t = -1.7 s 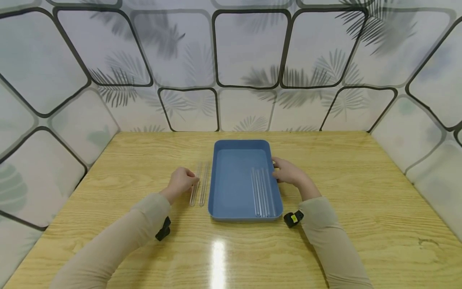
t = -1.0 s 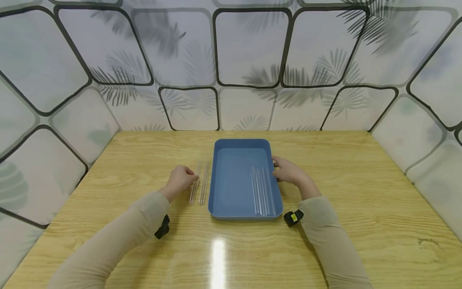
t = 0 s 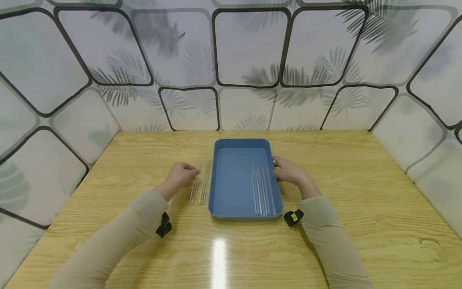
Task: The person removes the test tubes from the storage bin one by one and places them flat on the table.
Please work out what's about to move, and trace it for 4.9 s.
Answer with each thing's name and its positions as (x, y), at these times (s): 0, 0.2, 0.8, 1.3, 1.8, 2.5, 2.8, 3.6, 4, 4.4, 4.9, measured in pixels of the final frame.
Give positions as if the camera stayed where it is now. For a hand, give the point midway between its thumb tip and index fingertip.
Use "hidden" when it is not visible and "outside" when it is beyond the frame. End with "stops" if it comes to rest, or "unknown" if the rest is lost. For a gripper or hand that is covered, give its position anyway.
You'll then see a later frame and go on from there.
left hand: (198, 170) (201, 166) (213, 164) (230, 167) (243, 177) (250, 182) (252, 182) (254, 183) (257, 185) stops

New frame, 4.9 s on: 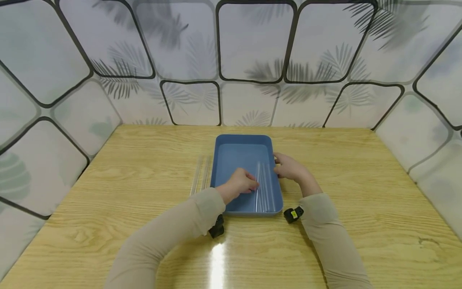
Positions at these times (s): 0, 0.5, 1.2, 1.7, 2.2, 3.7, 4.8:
clear glass test tube: (258, 186) (258, 182) (255, 172) (253, 170) (246, 172) (210, 172) (192, 173)
left hand: (258, 183) (258, 179) (256, 167) (255, 166) (248, 167) (209, 167) (192, 169)

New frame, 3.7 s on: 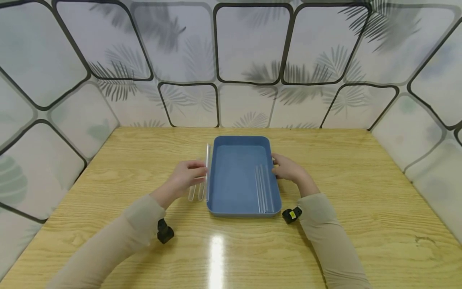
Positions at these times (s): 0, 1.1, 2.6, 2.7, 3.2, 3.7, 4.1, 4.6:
clear glass test tube: (208, 173) (191, 175) (186, 177) stops
left hand: (207, 168) (191, 170) (187, 173) stops

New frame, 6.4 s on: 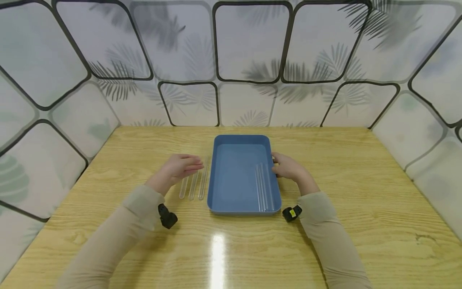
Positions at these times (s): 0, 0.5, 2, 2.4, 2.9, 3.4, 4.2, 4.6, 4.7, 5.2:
left hand: (199, 158) (212, 161) (245, 175) (250, 177) (252, 178) (253, 179) (256, 180) (257, 181) (257, 181) (259, 184)

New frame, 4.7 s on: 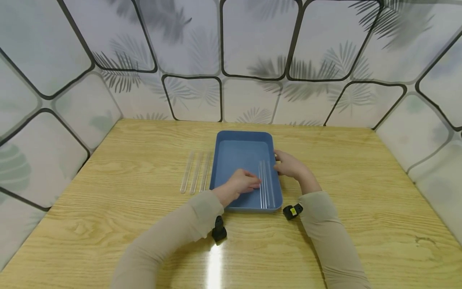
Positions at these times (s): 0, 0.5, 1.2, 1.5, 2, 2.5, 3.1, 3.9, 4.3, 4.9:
clear glass test tube: (261, 185) (262, 185) (262, 185) (262, 185) (262, 184) (262, 183) (261, 179) (251, 177) (243, 176) (234, 175)
left hand: (259, 179) (261, 182) (262, 182) (262, 183) (262, 183) (263, 181) (261, 175) (252, 172) (243, 171) (235, 170)

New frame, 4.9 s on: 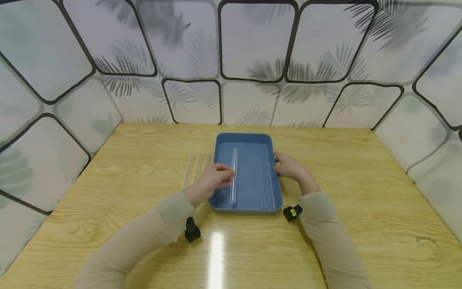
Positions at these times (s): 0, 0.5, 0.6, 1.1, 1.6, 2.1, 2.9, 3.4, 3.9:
clear glass test tube: (234, 177) (225, 175) (222, 175) (209, 175) (194, 176) (182, 177) (177, 173) stops
left hand: (234, 172) (226, 170) (223, 170) (209, 170) (192, 169) (181, 170) stops

